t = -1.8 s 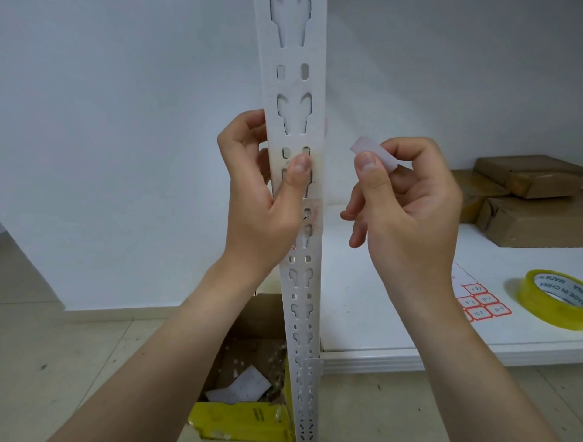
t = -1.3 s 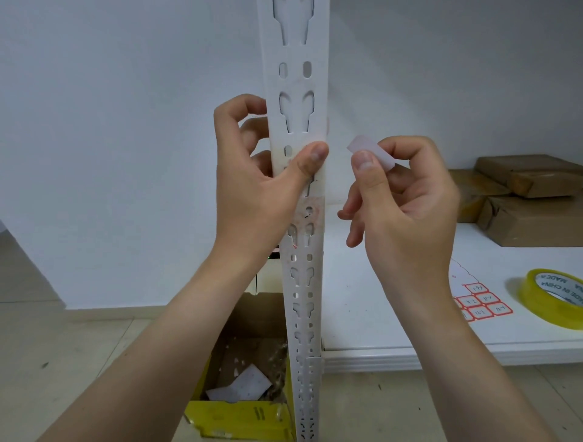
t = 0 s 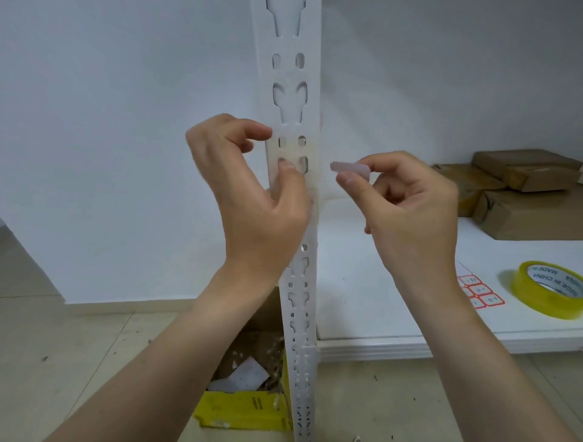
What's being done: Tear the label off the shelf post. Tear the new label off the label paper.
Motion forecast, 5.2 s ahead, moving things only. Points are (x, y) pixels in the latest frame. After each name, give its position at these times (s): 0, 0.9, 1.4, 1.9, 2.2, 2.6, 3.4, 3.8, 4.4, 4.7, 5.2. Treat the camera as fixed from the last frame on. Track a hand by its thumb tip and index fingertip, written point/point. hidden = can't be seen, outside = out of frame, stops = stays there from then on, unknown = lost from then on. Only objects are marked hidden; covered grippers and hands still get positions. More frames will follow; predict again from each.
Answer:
small worn red-bordered label: (351, 170) (370, 312) (374, 318) stops
sheet of red-bordered labels: (469, 283) (469, 283) (469, 283) (469, 283) (463, 289) (431, 259) (450, 247) (452, 249) (451, 246) (444, 245) (444, 235)
red-bordered label marked 1-9-3: (469, 280) (469, 280) (469, 280) (456, 264) (448, 255) (438, 243) (446, 226) (450, 229) (451, 228) (448, 232) (439, 233)
left hand: (284, 161)/(270, 137) (368, 272)/(390, 276) (378, 269)/(407, 271) (406, 268)/(431, 274) (423, 258)/(430, 276) (410, 255)/(410, 254) (445, 230)/(440, 219) (453, 230)/(455, 224) (448, 229)/(443, 228) (446, 230)/(443, 232) (433, 235)/(443, 238)
right hand: (343, 167)/(349, 169) (376, 320)/(378, 323) (385, 294)/(401, 302) (442, 357)/(443, 294) (464, 295)/(461, 294) (449, 260)/(447, 240) (464, 237)/(451, 232) (459, 242)/(451, 235) (461, 237)/(456, 233) (461, 237)/(459, 234) (447, 248)/(453, 250)

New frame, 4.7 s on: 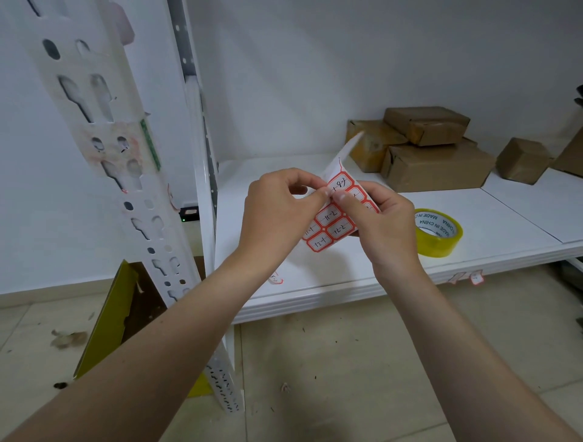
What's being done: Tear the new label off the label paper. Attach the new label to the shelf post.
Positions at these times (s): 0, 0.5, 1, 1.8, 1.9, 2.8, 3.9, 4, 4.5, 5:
sheet of red-bordered labels: (338, 199) (342, 188) (336, 185) (232, 216) stops
red-bordered label marked 1-9-3: (340, 184) (332, 186) (338, 192) (340, 183) (341, 172) (135, 84) (66, 74) (68, 75) (64, 71) (65, 71)
left hand: (326, 181)/(326, 183) (317, 187)/(324, 189) (328, 196)/(332, 199) (324, 181)/(325, 177) (326, 168)/(327, 166) (99, 60)/(73, 22) (48, 66)/(50, 87) (52, 67)/(51, 88) (49, 61)/(50, 82) (53, 61)/(50, 83)
right hand: (341, 187)/(340, 184) (330, 199)/(334, 201) (339, 198)/(344, 211) (364, 217)/(391, 201) (362, 197)/(368, 186) (178, 90)/(170, 107) (98, 74)/(93, 89) (101, 75)/(95, 88) (87, 60)/(90, 77) (83, 58)/(92, 82)

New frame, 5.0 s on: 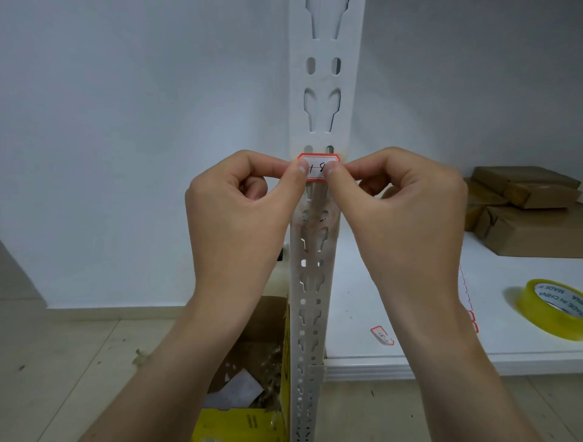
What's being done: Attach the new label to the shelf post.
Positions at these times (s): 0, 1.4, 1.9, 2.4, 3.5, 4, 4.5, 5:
left hand: (307, 158)/(306, 175) (310, 148)/(307, 134) (306, 144)/(303, 135) (308, 142)/(303, 135) (292, 170)/(306, 142) (301, 167)/(302, 142) (302, 148)/(305, 149) (302, 168)/(303, 147)
right hand: (331, 157)/(334, 174) (335, 146)/(344, 140) (338, 144)/(344, 138) (334, 140)/(342, 137) (340, 173)/(341, 149) (335, 169)/(338, 149) (341, 151)/(341, 153) (333, 172)/(341, 147)

